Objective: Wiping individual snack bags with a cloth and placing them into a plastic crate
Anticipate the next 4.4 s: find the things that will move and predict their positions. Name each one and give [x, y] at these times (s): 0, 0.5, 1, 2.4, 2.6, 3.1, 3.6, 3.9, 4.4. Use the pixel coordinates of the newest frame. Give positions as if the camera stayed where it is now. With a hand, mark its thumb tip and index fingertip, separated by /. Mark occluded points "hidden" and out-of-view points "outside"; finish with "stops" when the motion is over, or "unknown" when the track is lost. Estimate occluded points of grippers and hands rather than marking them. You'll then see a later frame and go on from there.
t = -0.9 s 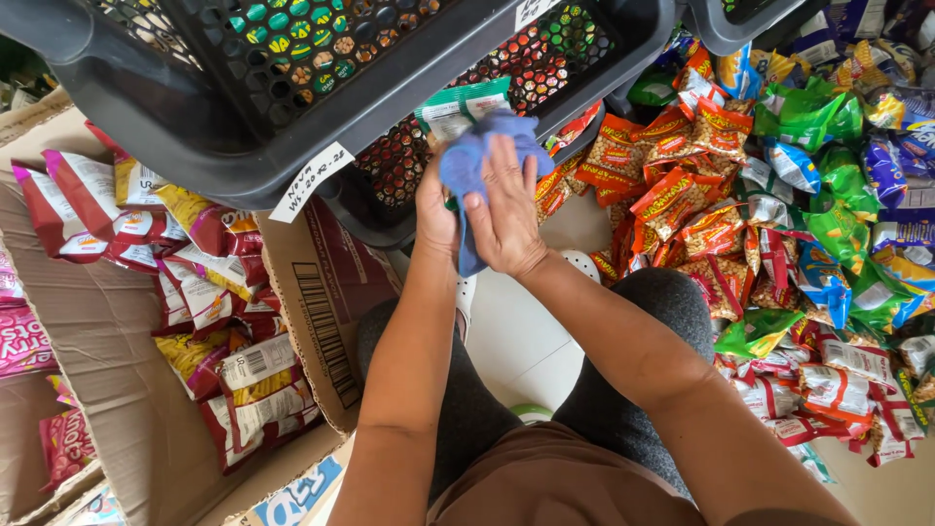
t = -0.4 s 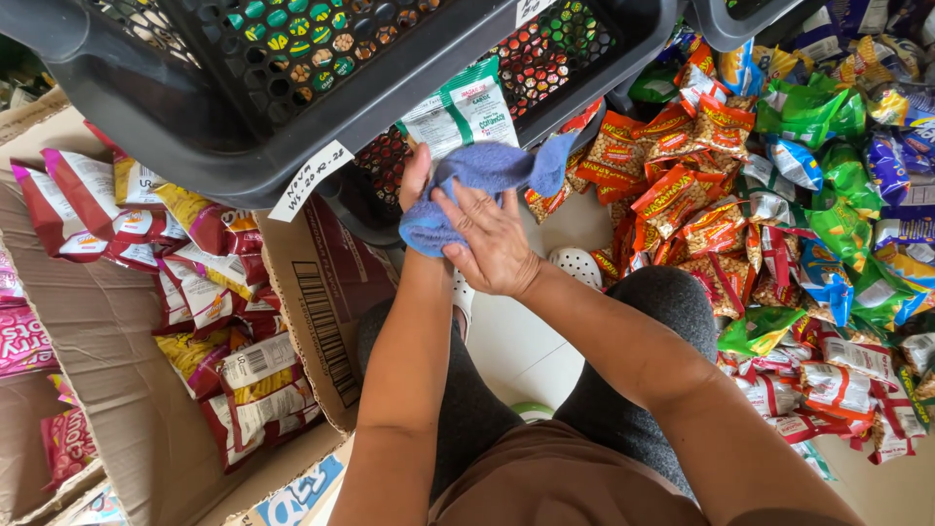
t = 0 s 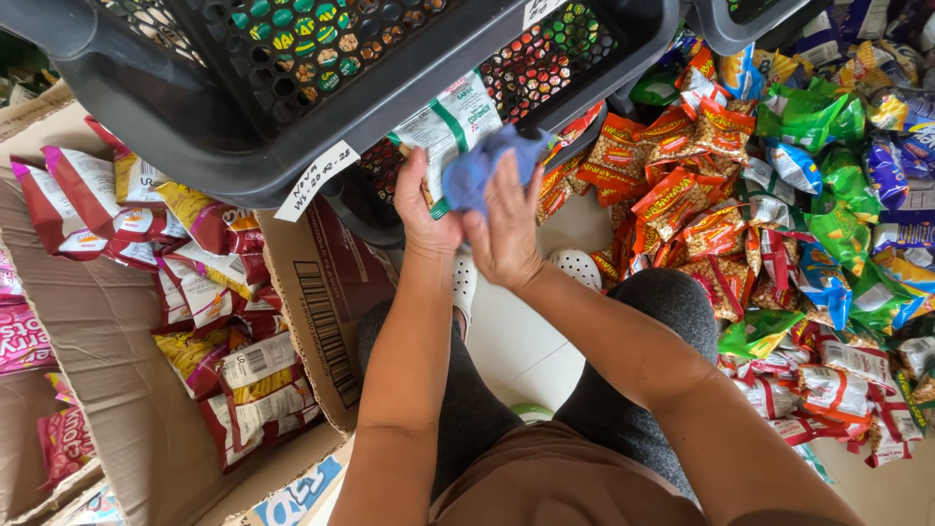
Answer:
green Nagaraya snack bag: [450, 134] [463, 130] [471, 134] [476, 135] [464, 128] [466, 190] [467, 139] [479, 125] [481, 181]
blue cloth: [492, 165] [515, 160] [487, 178] [510, 154] [496, 163] [501, 163] [488, 177] [510, 168] [518, 154]
left hand: [411, 156]/[426, 122] [442, 168]/[458, 132] [393, 136]/[474, 127] [449, 150]/[481, 134] [421, 143]/[466, 141] [425, 155]/[490, 141] [373, 157]/[457, 123] [450, 132]/[492, 129] [411, 154]/[497, 123]
right hand: [469, 217]/[477, 163] [494, 190]/[505, 134] [453, 254]/[447, 193] [489, 199]/[487, 143] [464, 228]/[455, 169] [496, 188]/[499, 130] [455, 258]/[438, 206] [472, 215]/[462, 159] [508, 171]/[505, 130]

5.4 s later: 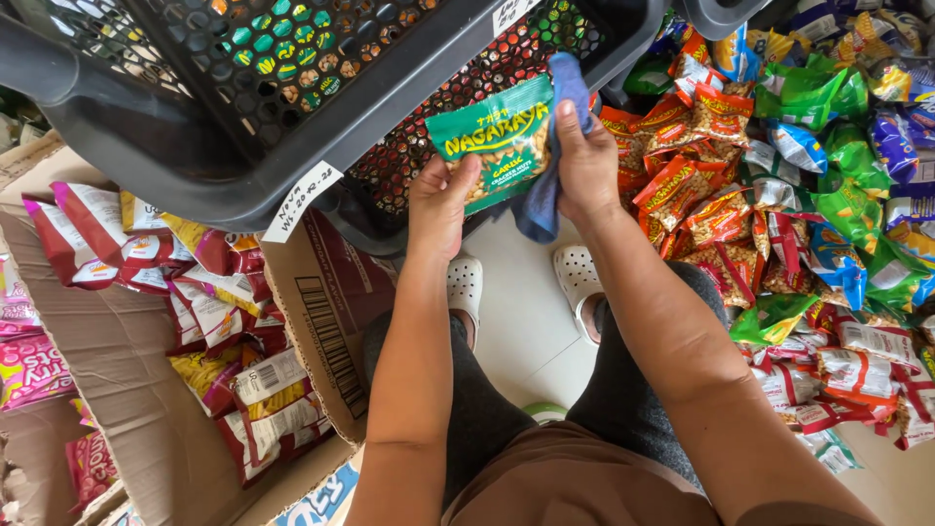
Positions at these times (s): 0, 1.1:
green Nagaraya snack bag: [494, 145] [500, 186]
blue cloth: [555, 158] [522, 216]
left hand: [474, 163]/[473, 152] [446, 175]/[445, 175]
right hand: [563, 99]/[550, 116] [542, 185]/[518, 159]

